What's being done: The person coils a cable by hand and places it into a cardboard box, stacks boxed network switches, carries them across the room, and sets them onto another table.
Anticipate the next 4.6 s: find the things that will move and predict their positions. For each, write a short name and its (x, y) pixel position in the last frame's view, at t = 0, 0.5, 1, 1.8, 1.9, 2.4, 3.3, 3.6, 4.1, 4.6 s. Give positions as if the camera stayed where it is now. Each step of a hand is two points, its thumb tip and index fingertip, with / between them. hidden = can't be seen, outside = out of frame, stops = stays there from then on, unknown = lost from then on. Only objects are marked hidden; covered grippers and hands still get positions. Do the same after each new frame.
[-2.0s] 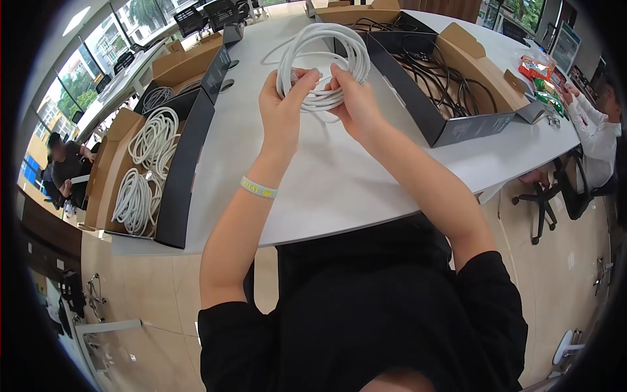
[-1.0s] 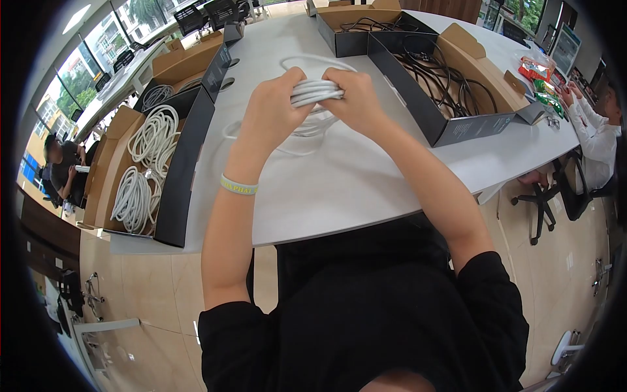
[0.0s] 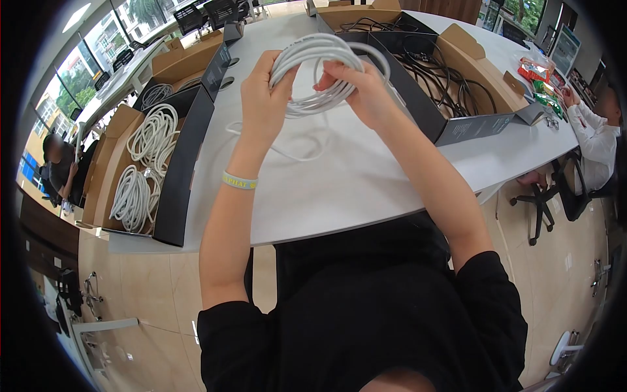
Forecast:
coiled white network cable: (315, 74) (316, 90) (322, 67) (323, 66) (316, 68) (320, 88) (283, 75) (249, 65) (291, 87) (331, 111)
left hand: (294, 64)/(295, 60) (300, 90)/(306, 72) (308, 73)/(305, 71) (302, 67)/(298, 54) (289, 63)/(285, 52) (285, 75)/(292, 57) (256, 61)/(266, 57) (222, 49)/(234, 57) (263, 68)/(251, 71) (307, 75)/(322, 87)
right hand: (330, 66)/(327, 70) (314, 91)/(325, 71) (342, 55)/(347, 69) (342, 52)/(341, 63) (328, 66)/(326, 70) (312, 87)/(309, 79) (365, 38)/(347, 44) (384, 40)/(378, 42) (333, 54)/(337, 40) (319, 78)/(342, 56)

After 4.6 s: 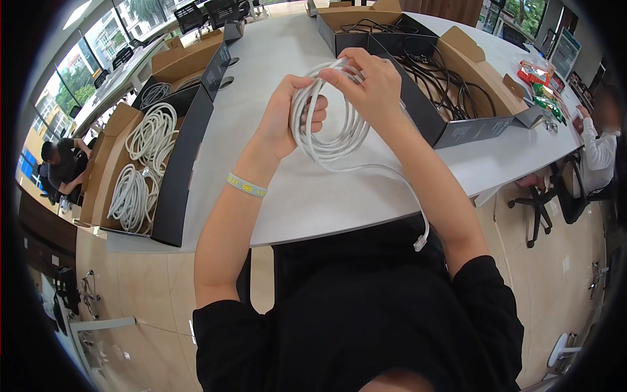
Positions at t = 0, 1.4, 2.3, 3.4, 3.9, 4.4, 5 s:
coiled white network cable: (331, 113) (316, 133) (239, 124) (244, 129) (233, 128) (261, 127) (317, 134)
left hand: (308, 76)/(322, 89) (327, 74)/(332, 97) (239, 67)/(248, 80) (238, 79)/(248, 90) (217, 80)/(234, 94) (265, 61)/(296, 79) (321, 98)/(322, 81)
right hand: (319, 79)/(343, 58) (302, 98)/(299, 105) (268, 194)/(254, 188) (292, 224)/(286, 225) (304, 212)/(300, 215) (321, 121)/(315, 123) (331, 67)/(317, 86)

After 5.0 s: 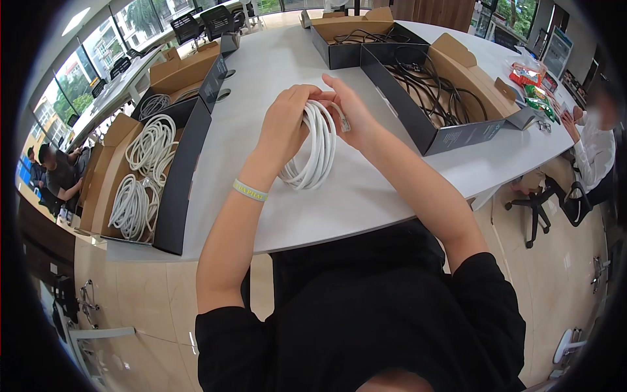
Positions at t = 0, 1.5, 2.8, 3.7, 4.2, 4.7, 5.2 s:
coiled white network cable: (312, 144) (304, 155) (320, 118) (344, 122) (316, 98) (311, 108) (317, 108)
left hand: (315, 109)/(316, 93) (299, 120)/(301, 109) (306, 98)/(303, 112) (365, 122)/(369, 133) (313, 102)/(303, 115) (298, 93)/(291, 111) (286, 83)/(286, 114)
right hand: (324, 79)/(311, 98) (307, 102)/(308, 99) (326, 95)/(325, 77) (338, 89)/(337, 78) (337, 83)/(339, 63) (322, 104)/(323, 98) (327, 84)/(340, 71)

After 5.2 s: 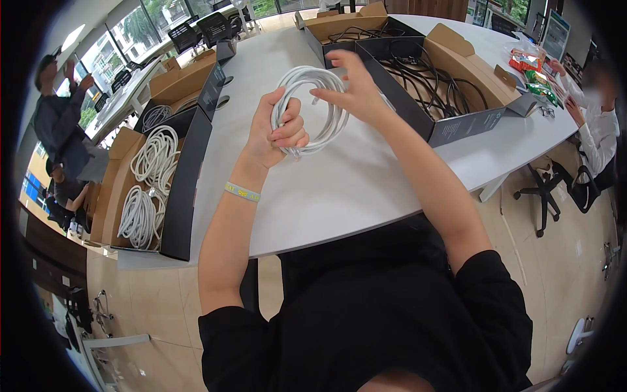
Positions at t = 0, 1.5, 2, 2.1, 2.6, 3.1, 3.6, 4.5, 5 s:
coiled white network cable: (311, 110) (319, 121) (323, 122) (327, 125) (332, 117) (327, 118) (328, 121) (310, 116) (310, 111)
left hand: (278, 87)/(279, 118) (310, 101)/(305, 119) (313, 101)/(304, 119) (315, 102)/(310, 121) (346, 128)/(338, 145) (340, 123)/(329, 136) (328, 122)/(318, 145) (302, 109)/(298, 122) (303, 106)/(299, 118)
right hand: (320, 85)/(332, 70) (329, 94)/(332, 78) (324, 89)/(326, 82) (330, 88)/(327, 83) (334, 92)/(343, 79) (329, 97)/(336, 83) (320, 98)/(332, 89) (312, 89)/(326, 81) (316, 89)/(325, 75)

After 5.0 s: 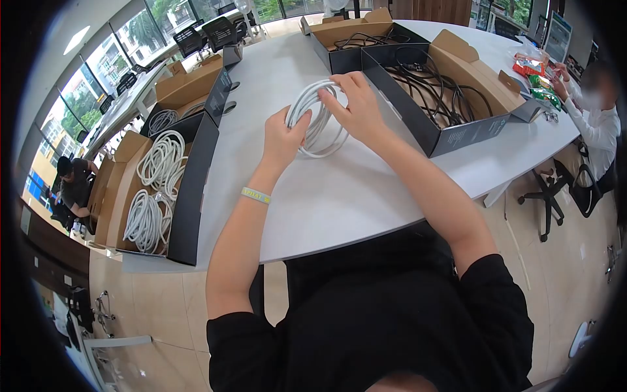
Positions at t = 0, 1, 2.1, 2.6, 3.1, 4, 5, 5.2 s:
coiled white network cable: (317, 119) (307, 113) (309, 121) (306, 124) (312, 130) (335, 128) (308, 112) (309, 115)
left hand: (311, 114)/(307, 125) (298, 108)/(294, 118) (302, 109)/(297, 119) (303, 110)/(295, 119) (299, 117)/(286, 126) (331, 115)/(326, 133) (287, 98)/(286, 106) (284, 98)/(290, 111)
right hand: (324, 97)/(332, 83) (328, 94)/(323, 84) (327, 111)/(318, 87) (317, 119)/(319, 101) (323, 110)/(328, 84) (332, 101)/(344, 95) (314, 108)/(321, 112) (313, 113)/(321, 115)

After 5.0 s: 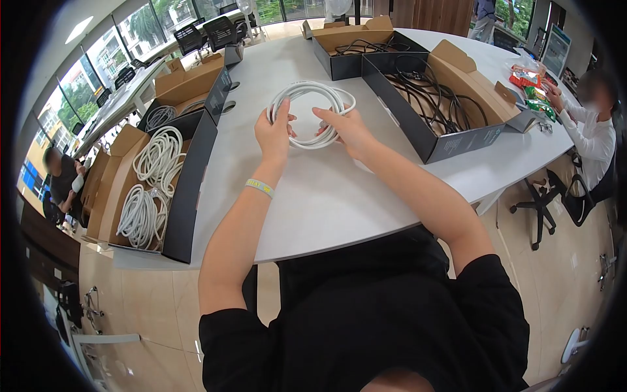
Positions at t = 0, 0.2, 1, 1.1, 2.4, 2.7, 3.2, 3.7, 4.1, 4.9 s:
coiled white network cable: (309, 115) (310, 117) (309, 110) (300, 106) (296, 103) (289, 100) (280, 98) (297, 101) (244, 87) (165, 170)
left hand: (289, 100)/(287, 107) (286, 100)/(290, 113) (291, 102)/(296, 114) (281, 101)/(288, 112) (275, 105)/(287, 104) (267, 102)/(277, 109) (255, 101)/(269, 106) (265, 96)/(278, 106) (229, 76)/(221, 82) (156, 161)/(157, 183)
right hand: (316, 111)/(321, 115) (314, 116)/(321, 119) (333, 86)/(321, 99) (331, 91)/(312, 94) (310, 113)/(315, 113) (309, 109)/(318, 115) (317, 108)/(308, 109) (335, 88)/(331, 100) (326, 102)/(320, 116) (317, 111)/(316, 123)

